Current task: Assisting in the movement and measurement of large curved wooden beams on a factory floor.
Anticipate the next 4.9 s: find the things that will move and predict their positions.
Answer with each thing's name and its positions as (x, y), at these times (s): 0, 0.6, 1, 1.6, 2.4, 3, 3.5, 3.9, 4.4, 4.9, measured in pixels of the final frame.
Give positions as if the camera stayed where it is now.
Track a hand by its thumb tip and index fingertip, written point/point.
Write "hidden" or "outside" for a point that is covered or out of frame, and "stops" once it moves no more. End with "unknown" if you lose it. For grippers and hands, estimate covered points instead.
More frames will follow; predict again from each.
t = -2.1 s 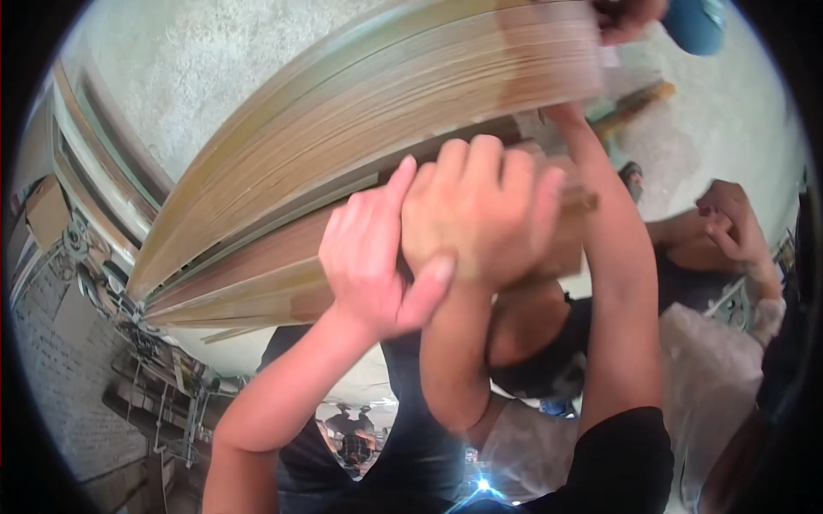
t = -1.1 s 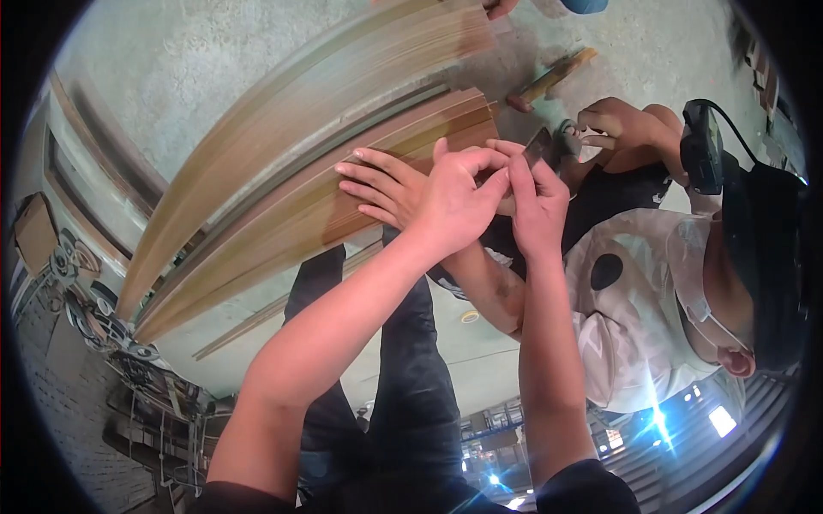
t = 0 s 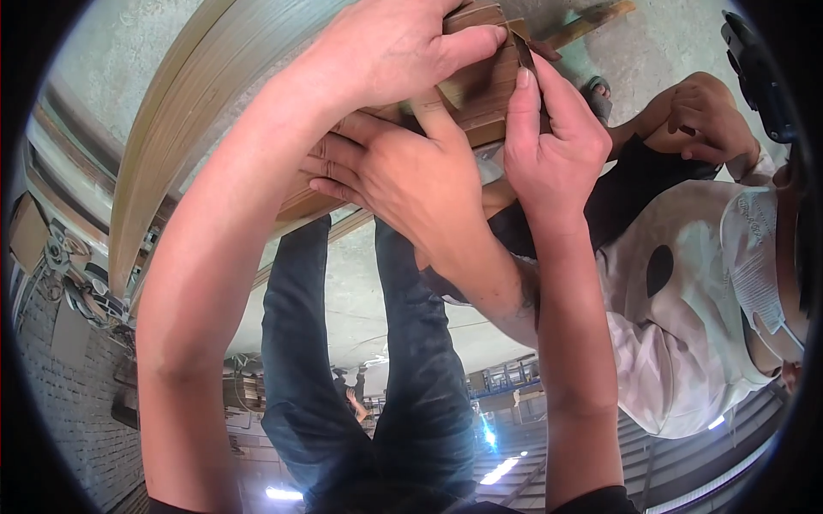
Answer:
small metal knife blade: (523, 54) (524, 48) (522, 49) (525, 53) (551, 54) (528, 52) (531, 56) outside (499, 15) (512, 31)
left hand: (498, 29)/(466, 24) (499, 25)/(456, 21) (499, 25)/(454, 19) (500, 28)/(456, 21) (505, 29)/(463, 17) (504, 28)/(461, 21) (507, 27)/(462, 17) (496, 31)/(462, 11) (498, 40)/(450, 26) (499, 39)/(448, 24)
right hand: (523, 76)/(525, 50) (525, 71)/(527, 48) (522, 73)/(525, 51) (526, 79)/(529, 57) (557, 80)/(559, 63) (530, 75)/(531, 67) (534, 89)/(537, 82) (563, 14)/(544, 16) (518, 10)/(486, 30) (546, 21)/(518, 29)

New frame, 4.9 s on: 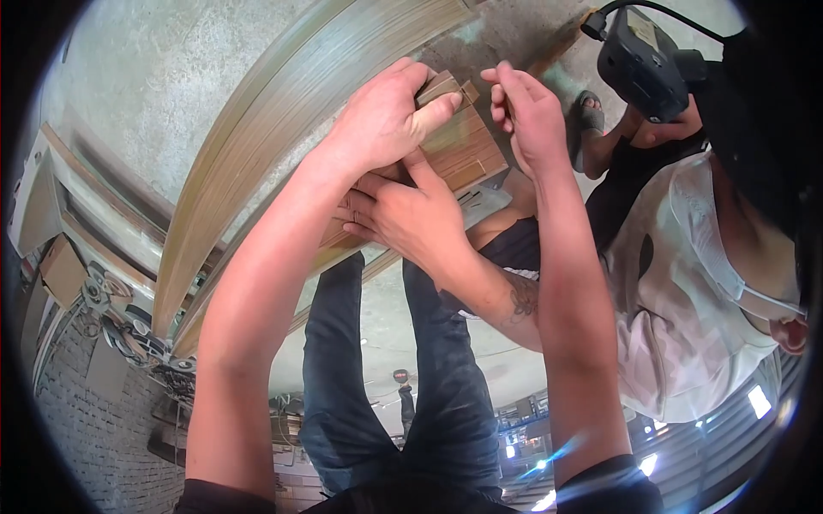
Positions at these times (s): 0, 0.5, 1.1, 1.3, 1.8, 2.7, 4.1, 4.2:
small metal knife blade: (469, 89) (480, 105) (478, 110) (479, 111) (482, 110) (473, 96) (386, 270) (382, 259)
left hand: (459, 100)/(424, 91) (458, 97)/(427, 90) (458, 97)/(423, 91) (457, 98)/(421, 92) (456, 98)/(423, 87) (461, 95)/(427, 86) (247, 388)/(248, 383) (245, 390)/(245, 386)
right hand: (500, 69)/(482, 79) (492, 125)/(488, 118) (486, 133)/(499, 142) (491, 138)/(503, 146) (496, 131)/(499, 134) (480, 119)/(492, 130) (387, 264)/(388, 268) (383, 253)/(383, 256)

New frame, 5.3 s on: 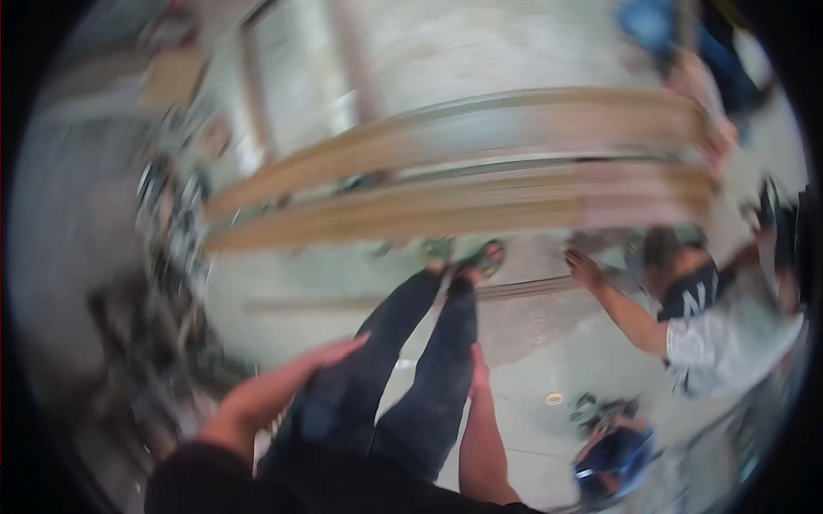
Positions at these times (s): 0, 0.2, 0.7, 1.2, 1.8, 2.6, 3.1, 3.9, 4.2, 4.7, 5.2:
long grooved wooden beam: (457, 206) (457, 206) (457, 206) (457, 206) (457, 206) (457, 206) (457, 206) (457, 206) (508, 198) (504, 204) (501, 206)
left hand: (367, 335)/(373, 349) (357, 338)/(369, 344) (311, 385)/(333, 386) (90, 451)/(84, 446) (181, 365)/(182, 354) (223, 326)/(226, 316) (251, 298)/(252, 285) (434, 249)/(439, 212) (426, 235)/(427, 213) (426, 227)/(425, 215) (428, 227)/(431, 215)
right hand: (476, 344)/(464, 348) (484, 382)/(478, 375) (486, 380)/(493, 364) (372, 374)/(389, 355) (317, 395)/(332, 383) (337, 370)/(360, 358) (413, 335)/(441, 326) (665, 193)/(693, 192) (646, 196)/(673, 193) (644, 203)/(673, 200) (579, 214)/(620, 219)

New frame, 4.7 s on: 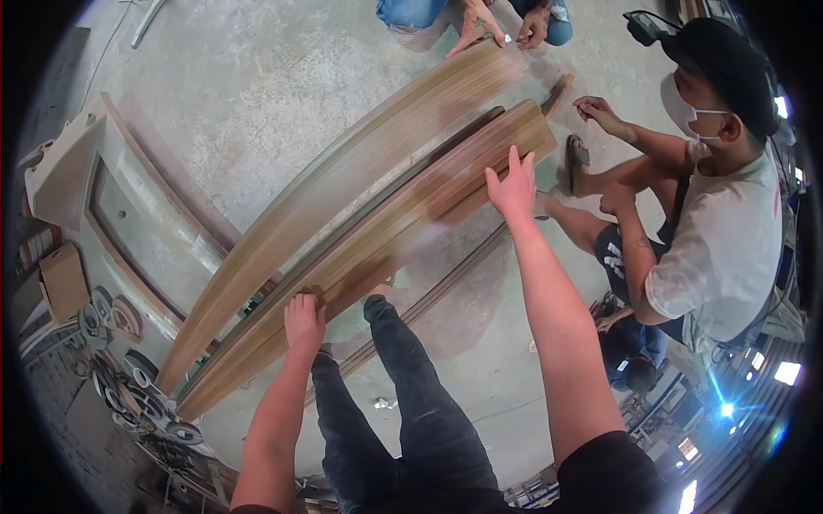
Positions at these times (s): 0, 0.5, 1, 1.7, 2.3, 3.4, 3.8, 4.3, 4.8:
long grooved wooden beam: (373, 244) (369, 249) (370, 242) (373, 241) (373, 242) (379, 232) (393, 222) stops
right hand: (489, 170)/(517, 146) (434, 222)/(475, 199) (433, 228)/(471, 200) (433, 233)/(468, 202) (434, 235)/(467, 201) (432, 238)/(463, 203) (470, 201)/(507, 180) (473, 189)/(505, 162) (462, 196)/(505, 160)

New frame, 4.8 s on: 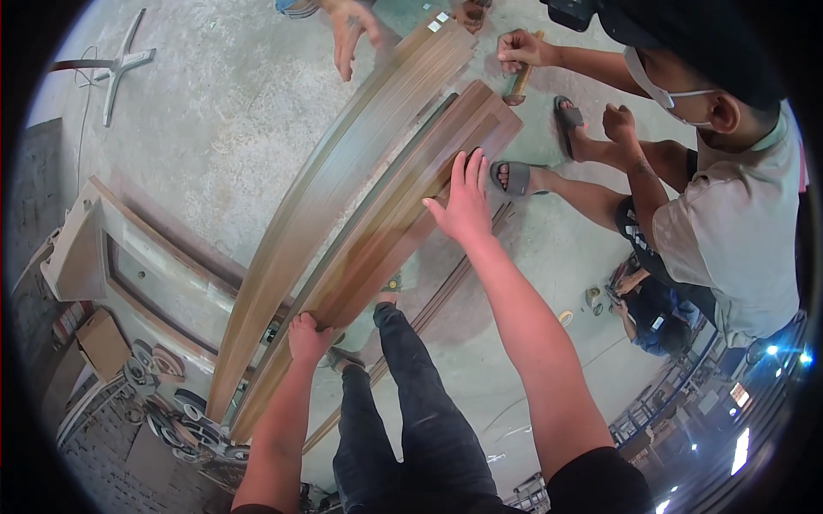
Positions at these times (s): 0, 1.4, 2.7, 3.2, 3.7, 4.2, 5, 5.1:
long grooved wooden beam: (370, 235) (368, 236) (333, 220) (345, 215) (355, 236) (358, 243) (354, 259) (354, 259)
left hand: (329, 332)/(312, 325) (328, 330)/(313, 322) (322, 327)/(299, 316) (328, 329)/(304, 320) (331, 329)/(311, 324) (332, 349)/(316, 343) (285, 410)/(274, 406) (296, 415)/(283, 411)

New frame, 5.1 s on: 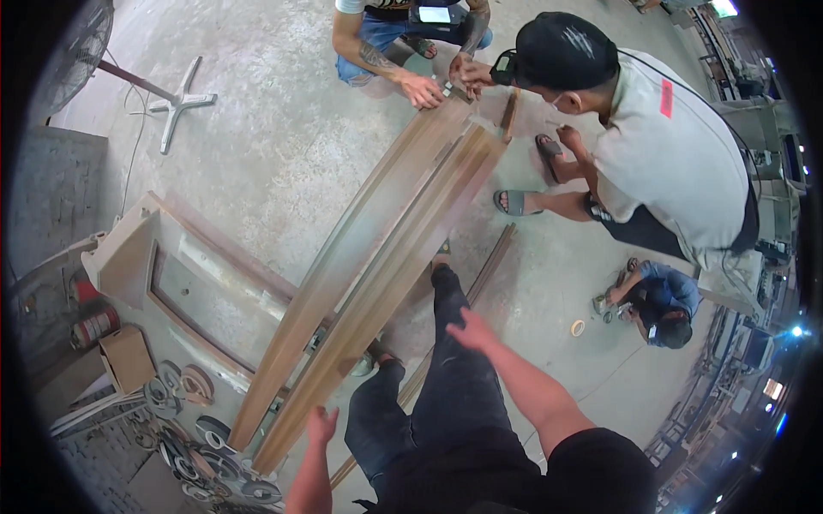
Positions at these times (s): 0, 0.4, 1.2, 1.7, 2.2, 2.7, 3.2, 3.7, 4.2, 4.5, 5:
left hand: (338, 410)/(324, 410) (419, 396)/(395, 403) (424, 394)/(404, 401) (427, 399)/(406, 408) stops
right hand: (449, 329)/(462, 308) (465, 336)/(469, 315) (470, 334)/(472, 314) stops

